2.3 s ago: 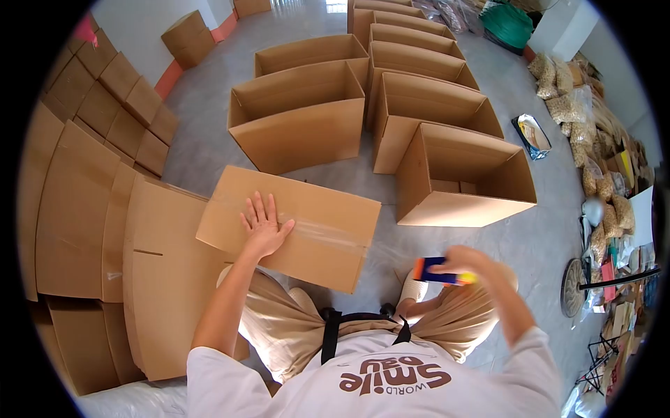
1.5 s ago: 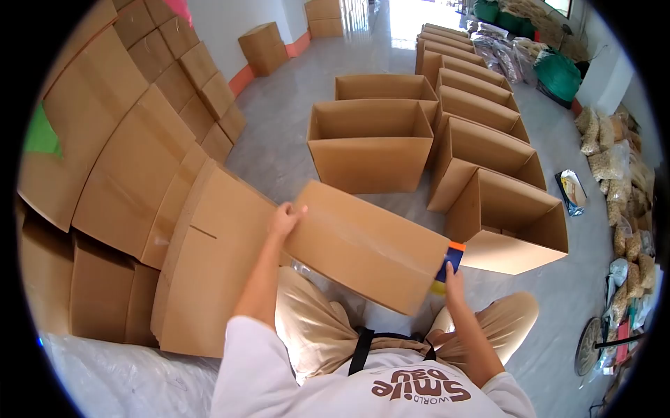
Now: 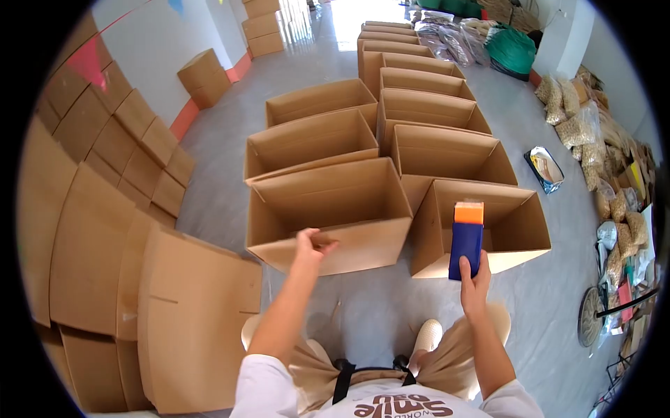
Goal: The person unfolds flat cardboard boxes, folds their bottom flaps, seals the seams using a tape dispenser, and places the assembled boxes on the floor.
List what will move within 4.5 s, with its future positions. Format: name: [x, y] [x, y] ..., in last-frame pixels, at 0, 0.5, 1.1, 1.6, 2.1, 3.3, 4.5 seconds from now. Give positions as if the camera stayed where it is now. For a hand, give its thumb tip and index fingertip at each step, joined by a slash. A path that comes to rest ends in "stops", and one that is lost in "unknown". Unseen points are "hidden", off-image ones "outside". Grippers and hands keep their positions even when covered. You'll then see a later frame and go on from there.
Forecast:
blue and orange tape dispenser: [467, 240] [462, 236] [428, 242] [441, 251] [470, 270] [373, 234] [362, 303]
brown cardboard box: [328, 216] [302, 138] stops
brown cardboard box: [197, 319] [197, 319] [197, 319] [220, 319] [314, 297] [321, 287] [361, 296]
left hand: [314, 228]/[317, 231] [315, 184]/[299, 182] [174, 334]/[146, 319] [196, 331]/[189, 325] [268, 317]/[269, 315] [352, 390]/[351, 388] [280, 338]/[285, 304]
right hand: [465, 257]/[468, 254] [459, 251]/[463, 250] [428, 254]/[429, 251] [441, 259]/[437, 258] [469, 287]/[458, 271] [359, 267]/[383, 250] [366, 326]/[367, 313]

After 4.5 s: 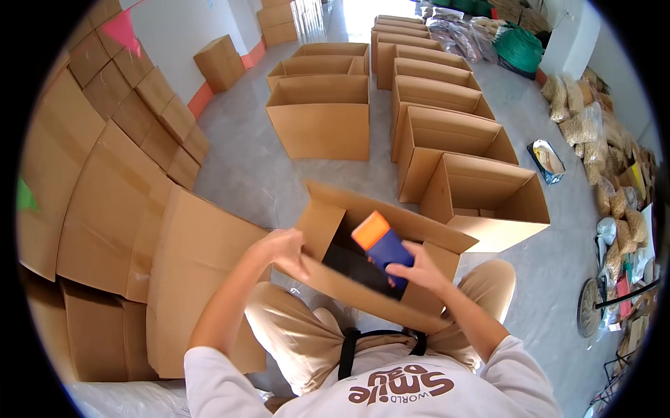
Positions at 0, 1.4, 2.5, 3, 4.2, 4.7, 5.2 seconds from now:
blue and orange tape dispenser: [383, 247] [335, 210] [359, 252] [365, 260] [415, 277] [500, 317] [406, 294]
brown cardboard box: [375, 259] [374, 271] [362, 262] [373, 266] [333, 249] stops
left hand: [303, 285]/[308, 256] [319, 231]/[304, 223] [287, 208]/[286, 211] [313, 239]/[314, 239] [293, 215]/[277, 204] unknown
right hand: [387, 267]/[387, 258] [346, 218]/[340, 222] [368, 257]/[370, 253] [373, 261]/[379, 259] [428, 282]/[425, 281] [508, 321]/[512, 321] [401, 289]/[414, 290]

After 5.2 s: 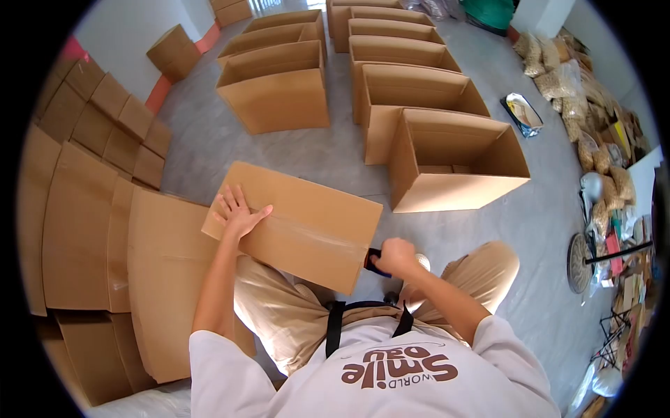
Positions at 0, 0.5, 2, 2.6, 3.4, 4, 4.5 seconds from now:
blue and orange tape dispenser: [378, 262] [398, 239] [373, 242] [478, 167] [368, 243] [380, 178] [301, 155]
brown cardboard box: [294, 227] [298, 224] [275, 121] stops
brown cardboard box: [173, 280] [173, 280] [194, 282] [234, 227] [306, 252] [302, 229] [263, 232]
left hand: [273, 211]/[234, 189] [239, 196]/[211, 187] [171, 292]/[162, 287] [188, 230]/[185, 208] [256, 218]/[225, 207] [283, 273]/[285, 267] [190, 213]/[169, 200]
right hand: [371, 258]/[386, 257] [393, 234]/[390, 242] [377, 253]/[383, 245] [478, 184]/[470, 171] [371, 289]/[382, 242] [366, 203]/[387, 195] [299, 194]/[316, 173]

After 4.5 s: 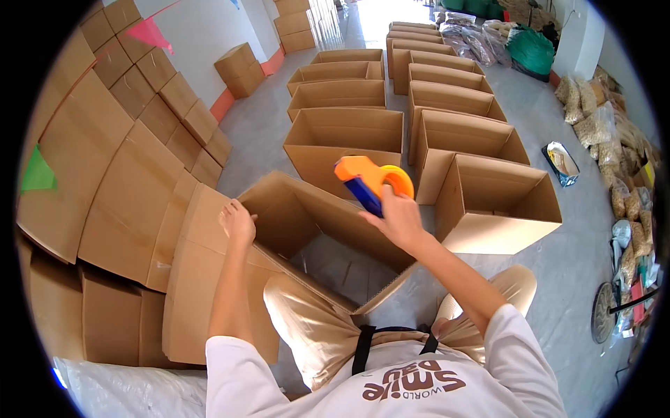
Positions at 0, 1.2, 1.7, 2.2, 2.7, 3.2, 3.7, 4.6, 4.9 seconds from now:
blue and orange tape dispenser: [372, 182] [407, 167] [424, 252] [413, 221] [342, 228] [352, 241] [349, 241] [371, 254] [370, 254]
brown cardboard box: [322, 246] [368, 252] [373, 262] [381, 265] [378, 263] [375, 259] [373, 258] [376, 263] [377, 263]
left hand: [254, 218]/[235, 201] [316, 262]/[318, 222] [320, 228]/[306, 216] [320, 225]/[313, 219] [320, 227]/[314, 219] [311, 219]/[312, 220] [324, 222]/[327, 226] [315, 230]/[327, 241] [315, 216]/[321, 230]
right hand: [365, 215]/[382, 199] [398, 201]/[403, 184] [412, 270]/[415, 259] [414, 240]/[411, 230] [352, 227]/[349, 236] [362, 239]/[362, 249] [358, 240]/[358, 249] [379, 255]/[384, 257] [380, 257]/[385, 258]

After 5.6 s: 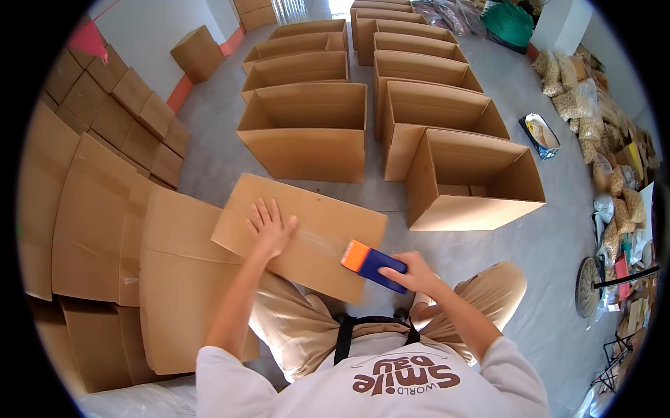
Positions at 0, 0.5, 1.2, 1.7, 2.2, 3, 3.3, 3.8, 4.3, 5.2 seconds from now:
blue and orange tape dispenser: [375, 265] [441, 292] [391, 291] [395, 265] [439, 162] [461, 186] [464, 182] [448, 178] [420, 183] [467, 185]
brown cardboard box: [296, 71] [296, 71] [296, 71] [296, 71] [296, 71] [296, 71] [295, 58] [289, 50] stops
brown cardboard box: [305, 131] [305, 131] [305, 131] [305, 131] [305, 131] [305, 131] [295, 73] [291, 56] stops
brown cardboard box: [300, 237] [299, 239] [296, 236] [307, 243] [258, 143] [317, 167] [300, 114] [297, 101] stops
brown cardboard box: [191, 279] [191, 279] [191, 279] [191, 279] [191, 279] [191, 279] [191, 279] [191, 279] [190, 281] [285, 230]
brown cardboard box: [294, 46] [294, 46] [294, 46] [294, 46] [294, 46] [294, 46] [291, 34] [286, 24] stops
brown cardboard box: [309, 28] [309, 28] [309, 28] [309, 28] [309, 28] [309, 28] [310, 18] [303, 11] stops
left hand: [288, 216]/[268, 198] [300, 225]/[270, 202] [275, 219]/[258, 200] [246, 225]/[227, 217] [166, 248]/[148, 241] [322, 182]/[322, 183] [279, 110]/[290, 114] [215, 213]/[183, 202] [171, 296]/[149, 287] [194, 233]/[185, 239]
right hand: [382, 272]/[384, 265] [433, 296]/[447, 294] [385, 290]/[398, 289] [390, 262]/[394, 267] [427, 192]/[433, 180] [460, 205]/[465, 199] [461, 196]/[462, 193] [448, 190]/[448, 186] [423, 190]/[421, 190] [470, 190]/[457, 183]

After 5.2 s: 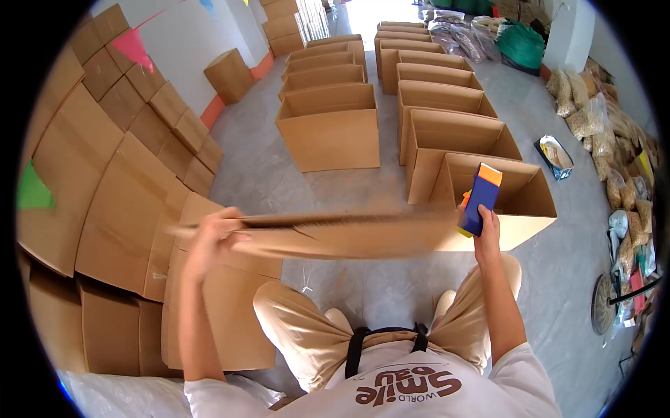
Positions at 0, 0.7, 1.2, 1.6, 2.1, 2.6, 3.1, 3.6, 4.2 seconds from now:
blue and orange tape dispenser: [479, 200] [409, 263] [402, 186] [377, 193] [392, 256] [437, 161] [417, 247] [342, 232] [345, 251]
brown cardboard box: [319, 235] [352, 262] [348, 242] [340, 256] [371, 262] [379, 259] [377, 270] [383, 271] [378, 270]
left hand: [242, 225]/[232, 231] [326, 270]/[326, 265] [352, 317]/[351, 313] [256, 223]/[246, 217] [298, 292]/[287, 278] [317, 264]/[311, 218] [311, 235]/[302, 229] [310, 234]/[302, 231] [302, 228]/[311, 235]
right hand: [482, 204]/[471, 198] [406, 288]/[419, 269] [389, 205]/[408, 197] [373, 219]/[392, 202] [387, 285]/[400, 258] [433, 170]/[432, 172] [409, 258]/[409, 253] [349, 238]/[352, 238] [351, 251]/[350, 255]

